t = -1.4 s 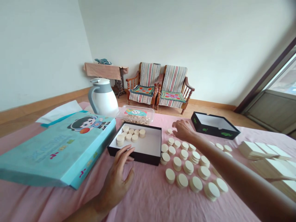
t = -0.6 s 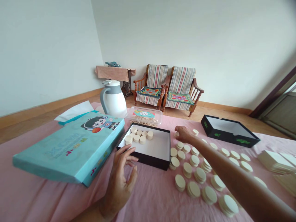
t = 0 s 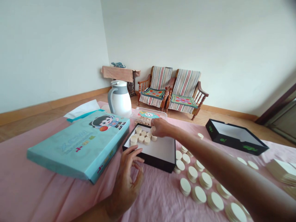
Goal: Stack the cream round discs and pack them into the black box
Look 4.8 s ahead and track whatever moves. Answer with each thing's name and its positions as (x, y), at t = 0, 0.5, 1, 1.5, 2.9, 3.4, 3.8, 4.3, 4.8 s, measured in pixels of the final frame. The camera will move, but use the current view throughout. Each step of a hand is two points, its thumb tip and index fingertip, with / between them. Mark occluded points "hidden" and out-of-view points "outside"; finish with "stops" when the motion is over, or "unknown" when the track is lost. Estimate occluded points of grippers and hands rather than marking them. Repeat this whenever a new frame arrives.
stack of cream discs: (153, 129) (152, 132) (151, 134) stops
left hand: (140, 166)/(141, 151) (140, 175)/(143, 157) (141, 175)/(145, 159) (143, 166)/(148, 151) (146, 160)/(151, 155) stops
right hand: (155, 132)/(153, 129) (145, 136)/(144, 131) (144, 135)/(143, 131) (163, 134)/(161, 134) (158, 141)/(153, 143) (152, 140)/(147, 140) (153, 136)/(147, 137) (150, 137)/(145, 139) (163, 134)/(157, 134)

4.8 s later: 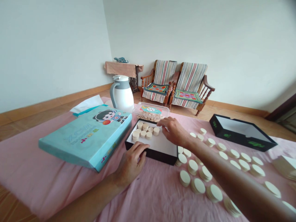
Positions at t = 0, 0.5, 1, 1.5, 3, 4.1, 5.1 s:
stack of cream discs: (182, 158) (182, 158) (183, 157) (173, 136) (150, 130) (158, 131) (158, 131)
right hand: (164, 128)/(157, 128) (195, 163)/(187, 156) (187, 161)/(184, 159) (173, 140)/(172, 134) (152, 134)/(153, 138) (194, 183)/(186, 176) (191, 184)/(186, 179)

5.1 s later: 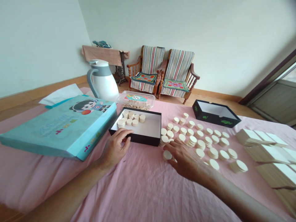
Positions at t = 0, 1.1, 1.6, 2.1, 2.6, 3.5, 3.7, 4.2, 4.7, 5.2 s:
stack of cream discs: (167, 155) (135, 115) stops
right hand: (170, 159)/(167, 156) (135, 118)/(136, 113) (136, 117)/(135, 112) (141, 114)/(138, 116) (143, 117)/(139, 120) (170, 145)/(170, 142) (175, 144)/(173, 141) (177, 146)/(173, 142) (178, 148)/(173, 143) (181, 147)/(172, 145)

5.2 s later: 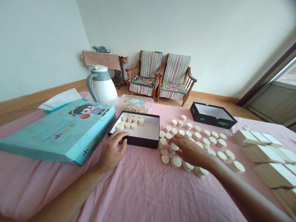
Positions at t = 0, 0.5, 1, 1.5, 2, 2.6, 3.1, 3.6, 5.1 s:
stack of cream discs: (174, 147) (173, 147) (172, 147) (171, 147) (156, 120) (145, 126) stops
right hand: (179, 149)/(171, 148) (172, 148)/(177, 147) (172, 151)/(173, 147) (172, 150)/(173, 148) (158, 126)/(158, 121) (148, 130)/(147, 127) (153, 135)/(153, 138) (151, 132)/(149, 134) (167, 145)/(163, 142)

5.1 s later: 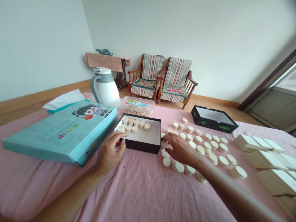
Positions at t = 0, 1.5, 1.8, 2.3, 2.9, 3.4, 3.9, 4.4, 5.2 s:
stack of cream discs: (165, 144) (160, 126) (150, 127) (151, 128) (151, 129) (150, 126) stops
right hand: (169, 148)/(165, 144) (163, 129)/(162, 126) (152, 130)/(151, 126) (153, 131)/(152, 132) (157, 138)/(155, 142) (156, 133)/(154, 136) (147, 133)/(142, 135) (150, 125)/(145, 127) (156, 127)/(153, 130)

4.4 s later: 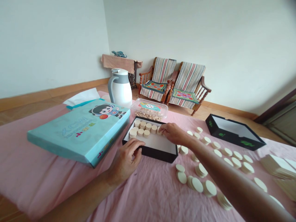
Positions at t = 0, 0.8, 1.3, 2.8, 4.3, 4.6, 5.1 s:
black box with white interior: (151, 139) (151, 139) (151, 139) (160, 142) stops
stack of cream discs: (196, 184) (196, 184) (196, 184) (194, 181) hidden (163, 143) (163, 143)
left hand: (140, 148)/(145, 146) (140, 148)/(147, 145) (143, 149)/(147, 147) (153, 155)/(155, 153) (140, 142)/(139, 132) stops
right hand: (165, 131)/(159, 132) (171, 134)/(167, 137) (206, 167)/(197, 168) (199, 186)/(191, 179) (163, 146)/(161, 143) (168, 143)/(165, 139) (166, 148)/(161, 142)

